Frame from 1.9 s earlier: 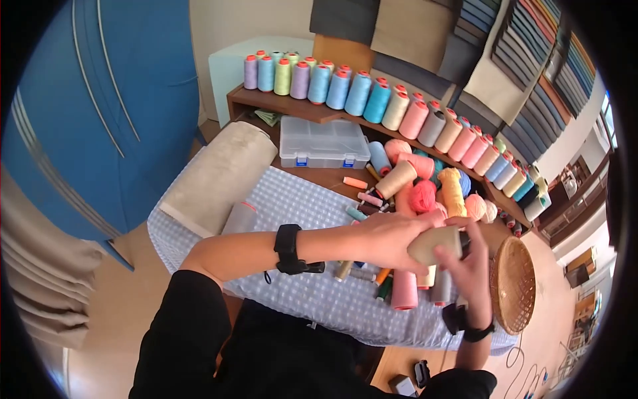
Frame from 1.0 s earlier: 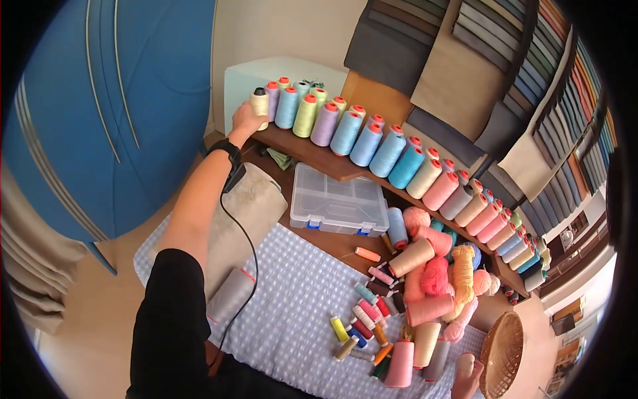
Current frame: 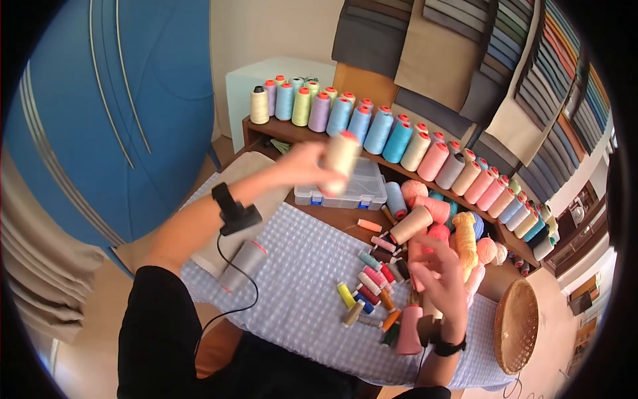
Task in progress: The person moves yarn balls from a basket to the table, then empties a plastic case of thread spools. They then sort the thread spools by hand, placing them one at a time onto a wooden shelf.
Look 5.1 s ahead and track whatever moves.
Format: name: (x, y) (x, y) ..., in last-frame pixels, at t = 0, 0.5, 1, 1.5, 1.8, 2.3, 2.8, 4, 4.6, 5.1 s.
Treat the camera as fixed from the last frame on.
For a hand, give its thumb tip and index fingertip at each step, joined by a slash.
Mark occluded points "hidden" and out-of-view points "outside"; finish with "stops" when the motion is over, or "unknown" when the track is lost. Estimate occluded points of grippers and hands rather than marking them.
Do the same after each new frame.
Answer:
cream thread cone with red top: (339, 163) (278, 109) stops
salmon pink thread cone: (434, 272) (434, 272) (434, 272) (440, 272) (436, 273) (324, 126) (292, 111) hidden hidden (298, 112)
gray thread cone: (244, 265) (244, 265) (244, 265) (244, 265) (244, 265) (244, 265) (244, 265) (319, 134) (330, 127) (337, 125)
left hand: (342, 180)/(338, 165) (288, 120)/(270, 115) (299, 135)/(290, 127) (430, 286)/(427, 265) (423, 289)/(414, 271) (330, 142)/(322, 141) (297, 127)/(281, 119) (304, 137)/(310, 127) (318, 123)/(324, 121) (349, 151)/(357, 141)
right hand: (409, 268)/(418, 240) (456, 270)/(462, 250) (484, 269)/(489, 254) (477, 260)/(479, 251) (477, 259)/(481, 248) (478, 260)/(482, 250) (477, 261)/(483, 248) (476, 262)/(483, 246) (477, 259)/(483, 249) (482, 259)/(486, 250)

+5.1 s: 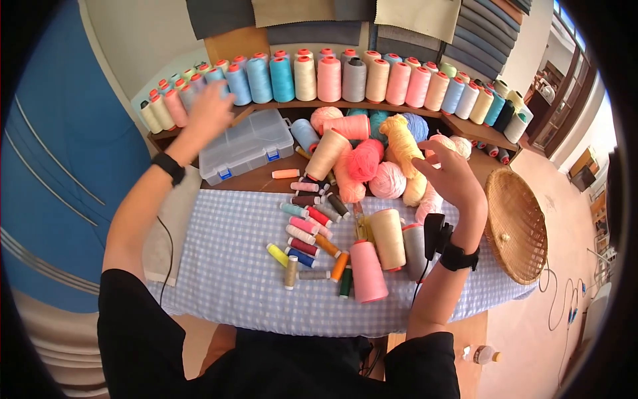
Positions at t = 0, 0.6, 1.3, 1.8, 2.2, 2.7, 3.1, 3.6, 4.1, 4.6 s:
beige thread cone: (326, 155) (325, 139) (213, 99) stops
salmon pink thread cone: (348, 128) (348, 128) (348, 128) (348, 128) (344, 126) (233, 92) (233, 96) stops
left hand: (226, 114)/(230, 101) (320, 157)/(306, 135) (212, 97)/(209, 82) (308, 134)/(309, 111) (339, 138)/(330, 118) (240, 82)/(228, 68) (233, 92)/(226, 75) (238, 97)/(227, 66) (286, 136)/(274, 128) (277, 150)/(277, 145)
right hand: (416, 161)/(422, 147) (421, 162)/(425, 144) (421, 162)/(427, 145) (416, 160)/(421, 142) (424, 160)/(428, 142) (418, 161)/(422, 141) (419, 160)/(424, 143) (417, 162)/(422, 144) (335, 158)/(340, 143) (302, 133)/(314, 126)

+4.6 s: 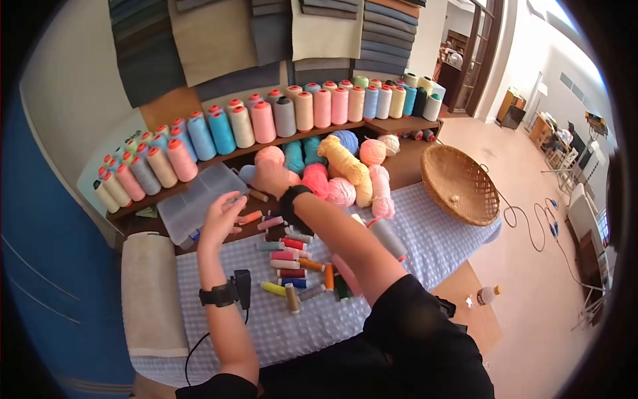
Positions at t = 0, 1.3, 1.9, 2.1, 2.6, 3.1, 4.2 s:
light blue thread cone: (250, 176) (427, 108) stops
gray thread cone: (388, 238) (388, 238) (388, 238) (390, 234) (421, 118) (417, 107) (418, 110)
pale yellow thread cone: (358, 239) (358, 239) (358, 239) (358, 239) (358, 239) (358, 239) (362, 226)
left hand: (243, 198)/(239, 193) (256, 207)/(253, 195) (281, 215)/(277, 197) (279, 218)/(275, 197) (263, 220)/(257, 198) (268, 221)/(262, 199) (286, 226)/(279, 201)
right hand: (253, 177)/(261, 168) (426, 110)/(430, 92) (389, 237)/(387, 207) (388, 239)/(388, 207) (415, 114)/(422, 107) (412, 113)/(436, 108) (361, 231)/(360, 201)

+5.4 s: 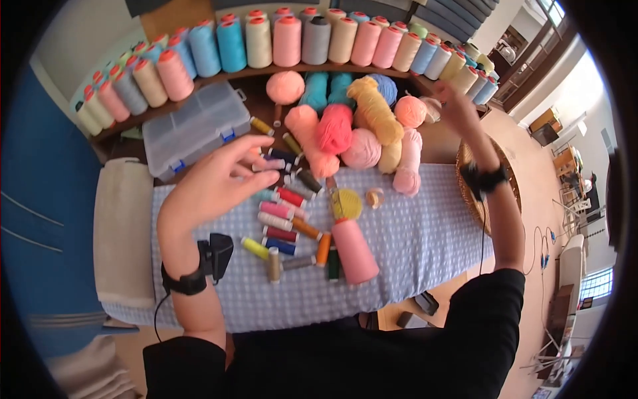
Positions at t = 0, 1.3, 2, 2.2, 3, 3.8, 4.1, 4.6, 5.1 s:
bright pink thread cone: (354, 250) (448, 74) stops
wicker basket: (486, 188) (486, 188) (486, 188) (486, 188) (486, 188) (486, 188) (486, 188) (477, 205) (472, 217)
light pink yarn skein: (408, 161) (408, 161) (408, 161) (408, 161) (407, 161) (401, 173) (401, 173) (401, 173) (404, 182)
left hand: (272, 178)/(268, 145) (263, 173)/(260, 141) (235, 156)/(228, 135) (209, 147)/(203, 132) (206, 146)/(200, 130) (195, 147)/(187, 134) (209, 148)/(198, 129) (275, 171)/(266, 140) (341, 158)/(338, 110)
right hand: (432, 108)/(439, 90) (441, 83)/(460, 78) (327, 157)/(328, 129) (324, 169)/(319, 135) (386, 191)/(389, 174) (420, 165)/(430, 141) (460, 209)/(473, 191) (470, 232)/(475, 224) (395, 215)/(401, 201)

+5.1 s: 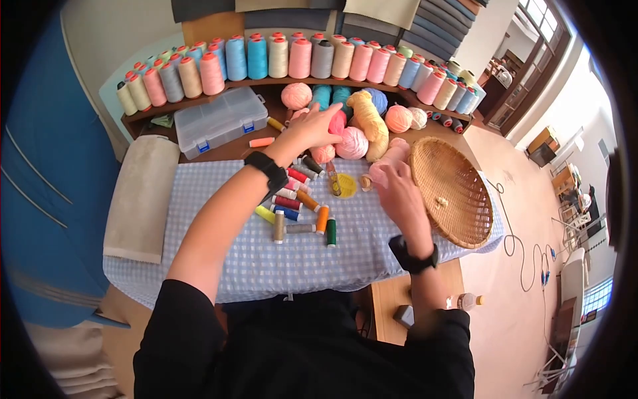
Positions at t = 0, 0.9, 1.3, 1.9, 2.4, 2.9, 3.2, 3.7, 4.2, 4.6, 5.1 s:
light pink yarn skein: (390, 162) (447, 194) (455, 203) stops
hot pink yarn skein: (336, 123) (426, 159) (441, 191) stops
pale pink yarn ball: (351, 143) (351, 143) (352, 142) (419, 168) (426, 169) stops
yellow yarn skein: (368, 117) (368, 117) (368, 117) (453, 126) (471, 212) stops
salmon yarn skein: (319, 148) (319, 148) (319, 148) (319, 148) (312, 136) (318, 133) (339, 138) (438, 195) (431, 196) stops
cream yarn skein: (377, 148) (377, 148) (377, 148) (377, 148) (377, 148) (370, 125) (361, 129) (461, 172) (454, 167) stops
left hand: (338, 142)/(337, 107) (432, 167)/(432, 130) (360, 157)/(359, 131) (431, 179)/(424, 153) (333, 151)/(324, 130) (337, 143)/(325, 131) (363, 147)/(350, 132) (458, 196)/(446, 166) (319, 123)/(308, 106) (330, 114)/(316, 97) (318, 112)/(304, 98)
right hand: (381, 181)/(386, 171) (447, 201)/(458, 188) (399, 164)/(410, 153) (455, 141)/(467, 127) (428, 162)/(430, 151) (361, 142)/(368, 138) (363, 128)/(366, 127) (471, 154)/(475, 151) (385, 110)/(389, 105) (336, 102)/(361, 94) (346, 116)/(362, 101)

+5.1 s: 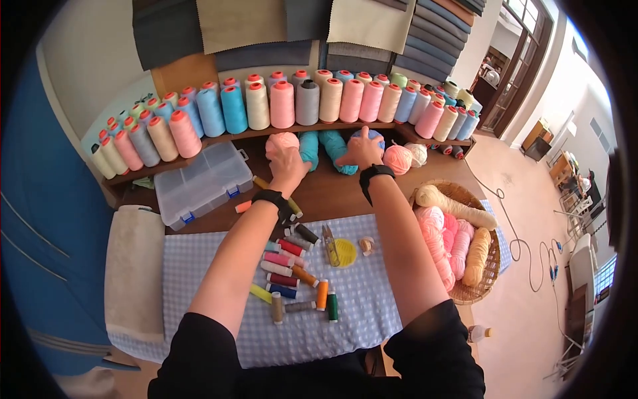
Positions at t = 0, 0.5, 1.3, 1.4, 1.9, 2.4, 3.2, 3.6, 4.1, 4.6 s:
peach yarn ball: (282, 146) (282, 146) (266, 144) (262, 139) (382, 155) (452, 196) stops
teal yarn skein: (309, 150) (311, 145) (300, 148) (298, 142) (425, 171) (467, 217) (460, 221) stops
teal yarn skein: (337, 152) (341, 163) (337, 178) (331, 185) (459, 219) (459, 260) (463, 264) stops
blue yarn ball: (368, 143) (368, 146) (427, 171) (436, 175) (485, 201) (484, 248) (478, 242) stops
coral yarn ball: (397, 160) (397, 160) (397, 160) (397, 160) (397, 160) (397, 160) (397, 160) (398, 162) (375, 167) (427, 159)
small cream yarn ball: (415, 155) (415, 155) (415, 155) (415, 155) (415, 155) (415, 155) (415, 155) (414, 152) (393, 155) (435, 129)
left hand: (308, 165)/(291, 149) (320, 162)/(295, 145) (300, 163)/(286, 156) (296, 160)/(284, 153) (419, 194)/(414, 172) (461, 227)/(453, 210) (442, 245)/(440, 216) (327, 237)/(328, 215) (305, 234)/(309, 214) (297, 268)/(307, 242)
right hand: (339, 166)/(355, 145) (339, 176)/(359, 148) (340, 193)/(350, 168) (337, 201)/(347, 176) (471, 253)/(478, 228) (467, 294)/(481, 277) (428, 174)/(434, 153) (402, 167)/(405, 149) (368, 167)/(384, 156) (426, 166)/(422, 145)

